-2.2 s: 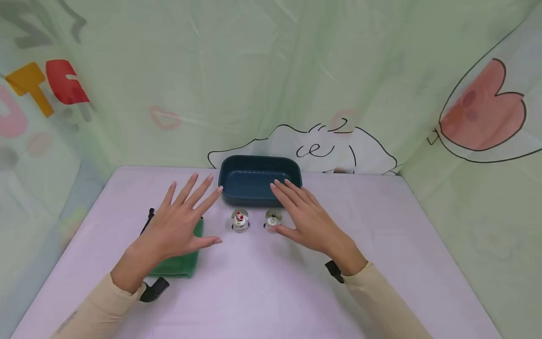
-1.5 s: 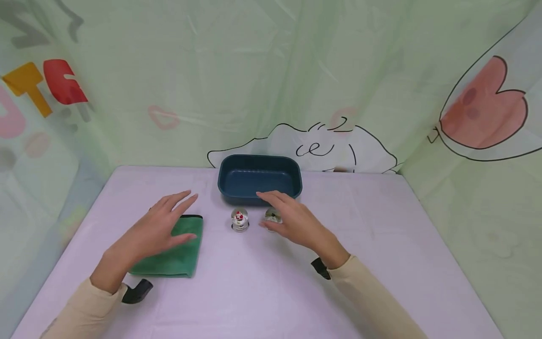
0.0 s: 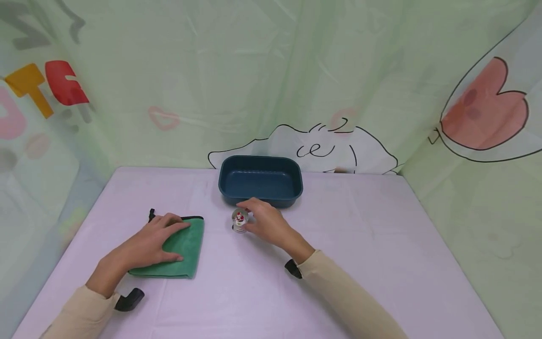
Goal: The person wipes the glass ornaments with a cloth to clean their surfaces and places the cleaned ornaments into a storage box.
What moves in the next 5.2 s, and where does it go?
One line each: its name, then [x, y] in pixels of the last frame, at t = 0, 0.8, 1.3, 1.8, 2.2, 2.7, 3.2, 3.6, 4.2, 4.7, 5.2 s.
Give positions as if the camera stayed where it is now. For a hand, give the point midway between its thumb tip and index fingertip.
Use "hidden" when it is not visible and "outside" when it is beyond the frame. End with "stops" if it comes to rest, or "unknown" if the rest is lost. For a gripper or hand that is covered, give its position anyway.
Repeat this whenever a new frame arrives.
green cleaning cloth: [170, 248] [173, 249] [173, 252] [172, 249] [171, 241] [180, 230] [196, 221] [207, 212] [226, 205] [230, 207] [230, 203]
Santa snow globe with white base: [240, 220] [241, 221] [240, 221] [240, 220] [243, 219] [245, 216] [249, 207] [249, 202] [250, 198] [253, 198] [251, 190]
left hand: [200, 240] [203, 243] [200, 245] [196, 239] [190, 227] [196, 216] [210, 206] [220, 198] [235, 191] [243, 191] [240, 184]
right hand: [253, 217] [250, 218] [249, 220] [250, 219] [254, 216] [257, 213] [259, 207] [260, 199] [257, 196] [257, 197] [264, 193]

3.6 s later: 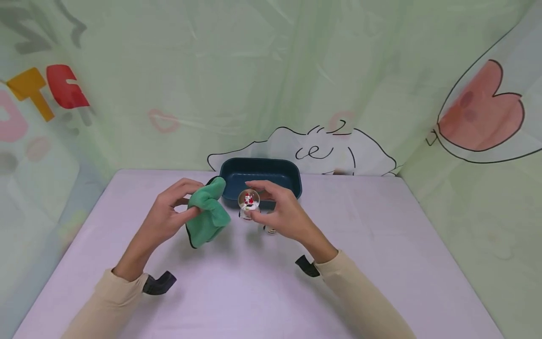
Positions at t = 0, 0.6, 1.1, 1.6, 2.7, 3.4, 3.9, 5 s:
green cleaning cloth: [207, 213] [225, 206] [230, 207] [229, 203] [234, 207] stops
Santa snow globe with white base: [248, 203] [249, 199] [252, 199] [250, 191] stops
left hand: [219, 200] [234, 193] [242, 193] [239, 185] [248, 193] [247, 192] [247, 196] [246, 191]
right hand: [259, 200] [256, 197] [256, 199] [263, 194] [269, 195] [267, 193] stops

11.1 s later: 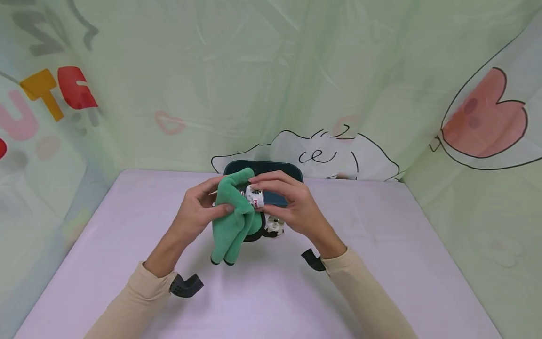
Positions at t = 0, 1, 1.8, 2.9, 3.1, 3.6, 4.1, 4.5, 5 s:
left hand: [247, 192] [251, 196] [254, 199] [248, 191] [248, 192] [250, 195] stops

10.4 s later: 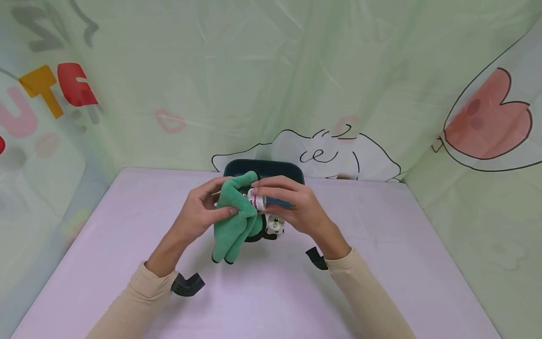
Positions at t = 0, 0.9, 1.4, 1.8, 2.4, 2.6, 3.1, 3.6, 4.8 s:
Santa snow globe with white base: [253, 200] [252, 196] [255, 194] [257, 194] [251, 193] [250, 193] [251, 192] [254, 190] [257, 188]
right hand: [271, 203] [273, 199] [275, 196] [277, 197] [270, 196] [270, 195] [271, 195] [272, 190] [274, 192]

